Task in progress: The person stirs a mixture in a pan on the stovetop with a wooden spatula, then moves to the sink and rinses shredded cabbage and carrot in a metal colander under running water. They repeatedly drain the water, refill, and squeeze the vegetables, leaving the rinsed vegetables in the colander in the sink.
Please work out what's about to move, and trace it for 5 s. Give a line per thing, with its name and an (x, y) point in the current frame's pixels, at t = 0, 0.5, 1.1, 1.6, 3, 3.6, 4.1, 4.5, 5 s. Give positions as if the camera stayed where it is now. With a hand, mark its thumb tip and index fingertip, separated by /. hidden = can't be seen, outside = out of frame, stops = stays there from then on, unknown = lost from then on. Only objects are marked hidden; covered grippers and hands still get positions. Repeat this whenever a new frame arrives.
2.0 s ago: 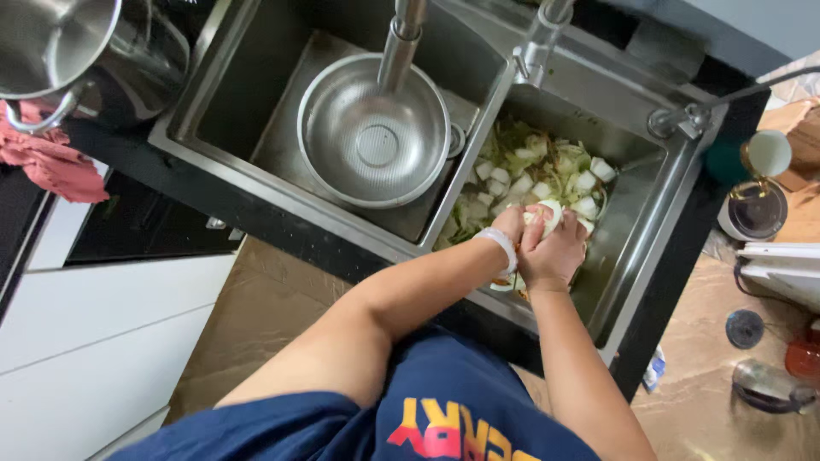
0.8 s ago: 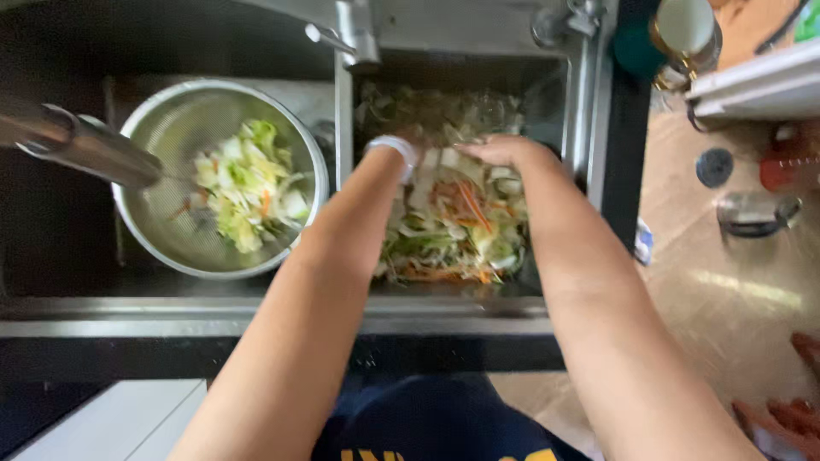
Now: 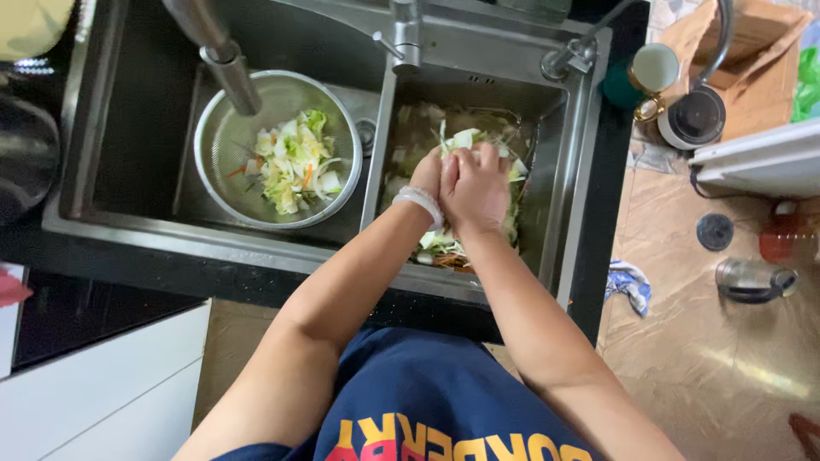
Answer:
shredded cabbage and carrot: (464, 166) (482, 147) (307, 111) (283, 161) (471, 134) (481, 141) (461, 168) (278, 141) (287, 158)
left hand: (448, 142)/(473, 146) (467, 135)/(483, 141) (283, 103)/(314, 102) (347, 125)/(343, 129) (445, 116)/(474, 120) (460, 118)/(481, 121) (436, 149)/(460, 149) (244, 112)/(271, 121) (275, 141)/(263, 129)
right hand: (449, 159)/(456, 155) (464, 150)/(471, 151) (288, 123)/(296, 119) (377, 103)/(383, 122) (452, 144)/(462, 126) (455, 149)/(465, 135) (430, 177)/(442, 167) (263, 124)/(269, 100) (286, 160)/(303, 140)

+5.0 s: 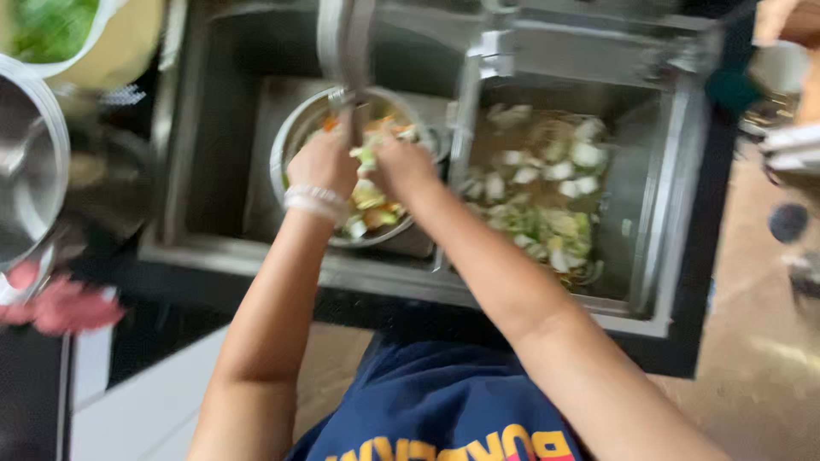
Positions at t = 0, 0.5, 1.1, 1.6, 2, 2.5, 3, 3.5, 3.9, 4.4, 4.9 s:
shredded cabbage and carrot: (365, 173) (365, 173) (516, 254) (535, 206) (557, 188) (570, 189) (532, 179) (344, 150) (354, 152) (360, 183) (360, 183)
left hand: (355, 157)/(341, 145) (532, 143)/(535, 130) (498, 216)/(475, 215) (487, 165)/(532, 184) (512, 162)/(529, 161) (542, 164)/(553, 160) (514, 156)/(530, 153) (337, 147)/(335, 131) (353, 165)/(330, 150) (338, 161)/(320, 162) (339, 175)/(317, 164)
right hand: (364, 175)/(380, 154) (537, 146)/(549, 132) (520, 214)/(510, 232) (494, 213)/(506, 186) (511, 208)/(533, 185) (534, 203)/(552, 179) (507, 199)/(527, 170) (345, 147)/(349, 115) (364, 174)/(376, 157) (343, 139)/(356, 139) (476, 147)/(460, 153)

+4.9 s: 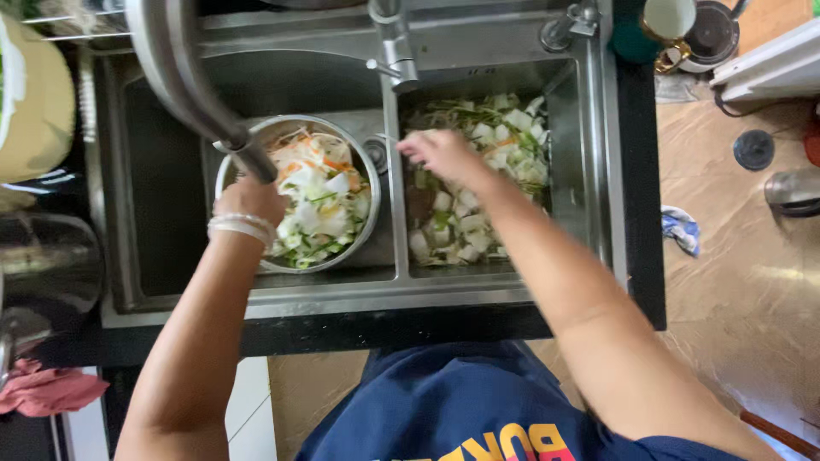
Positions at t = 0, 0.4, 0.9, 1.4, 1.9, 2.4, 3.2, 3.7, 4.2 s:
shredded cabbage and carrot: (311, 195) (311, 195) (476, 241) (468, 201) (480, 157) (494, 166) (273, 150) (290, 170) (297, 187)
left hand: (285, 194)/(262, 188) (463, 119)/(454, 100) (458, 215)/(440, 221) (449, 157)/(478, 177) (448, 133)/(475, 140) (481, 147)/(497, 147) (258, 126)/(291, 126) (294, 171)/(283, 166) (288, 182)/(276, 179)
right hand: (411, 138)/(400, 147) (460, 114)/(477, 116) (473, 218)/(482, 218) (469, 168)/(462, 174) (451, 170)/(461, 151) (472, 173)/(483, 153) (280, 153)/(264, 127) (309, 183)/(306, 162) (310, 189)/(308, 176)

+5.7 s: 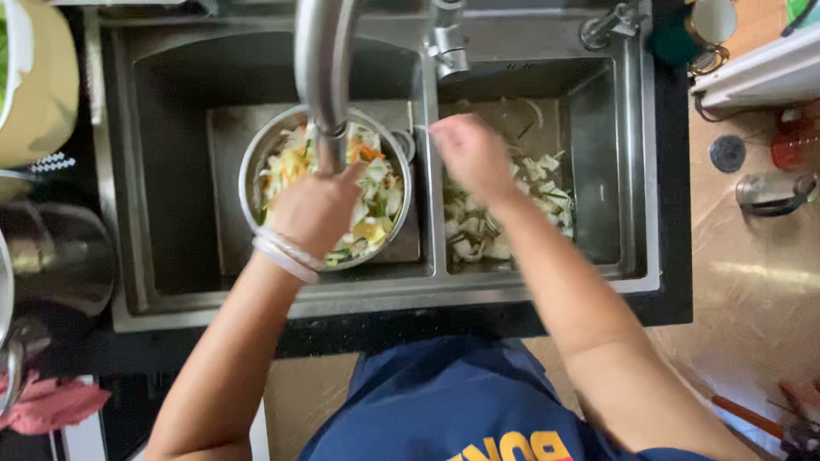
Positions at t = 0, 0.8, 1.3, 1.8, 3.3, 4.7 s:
shredded cabbage and carrot: (331, 190) (490, 239) (483, 217) (502, 173) (317, 173) (312, 194)
left hand: (348, 198)/(350, 179) (471, 207)/(457, 205) (471, 189)/(492, 203) (487, 150)/(512, 154) (316, 168)/(292, 143) (460, 141)/(470, 102)
right hand: (439, 136)/(435, 131) (490, 222)/(480, 216) (476, 196)/(469, 194) (481, 195)/(487, 167) (319, 166)/(310, 132) (498, 125)/(493, 109)

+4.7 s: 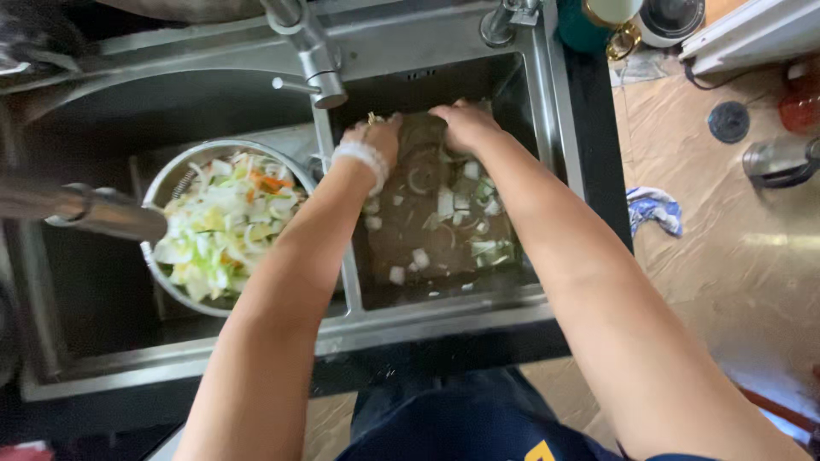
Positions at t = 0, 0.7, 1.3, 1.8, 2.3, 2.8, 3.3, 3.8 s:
shredded cabbage and carrot: (231, 228) (440, 260) (363, 166) (220, 205) (230, 225) stops
left hand: (390, 151)/(398, 108) (425, 261)/(427, 249) (363, 179)/(372, 177) (206, 222)/(193, 199) (262, 209)/(266, 203) (399, 180)/(401, 178) (433, 245)/(433, 247) (328, 202)/(317, 186)
right hand: (435, 128)/(430, 112) (430, 254)/(435, 257) (373, 179)/(375, 155) (230, 196)/(243, 198) (285, 207)/(295, 195) (441, 155)/(444, 137) (444, 250)/(449, 253) (361, 205)/(357, 192)

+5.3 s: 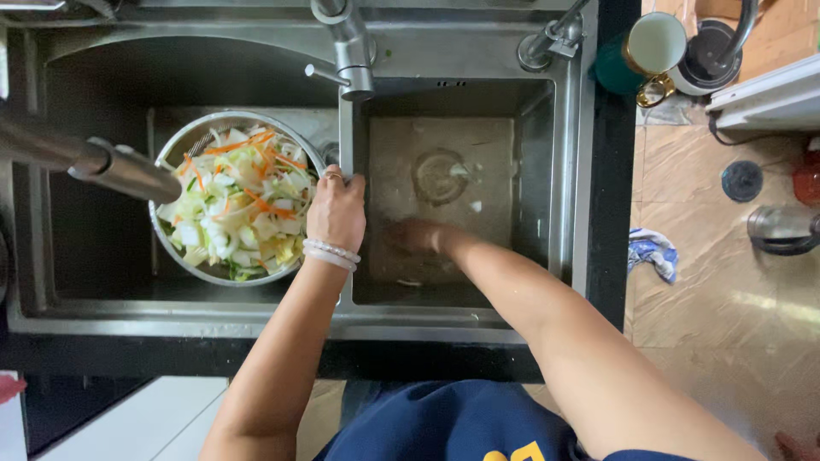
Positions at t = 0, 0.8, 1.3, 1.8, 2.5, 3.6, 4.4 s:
left hand: (353, 195)/(356, 187) (189, 209)/(193, 185) (404, 159)/(405, 135) (407, 259)/(410, 247) (320, 232)/(316, 213) (397, 274)/(399, 265) (415, 179)/(408, 155)
right hand: (389, 248)/(387, 240) (252, 225)/(252, 222) (412, 184)/(417, 186) (462, 248)/(465, 252) (320, 213)/(318, 210) (424, 270)/(422, 264) (441, 157)/(447, 158)

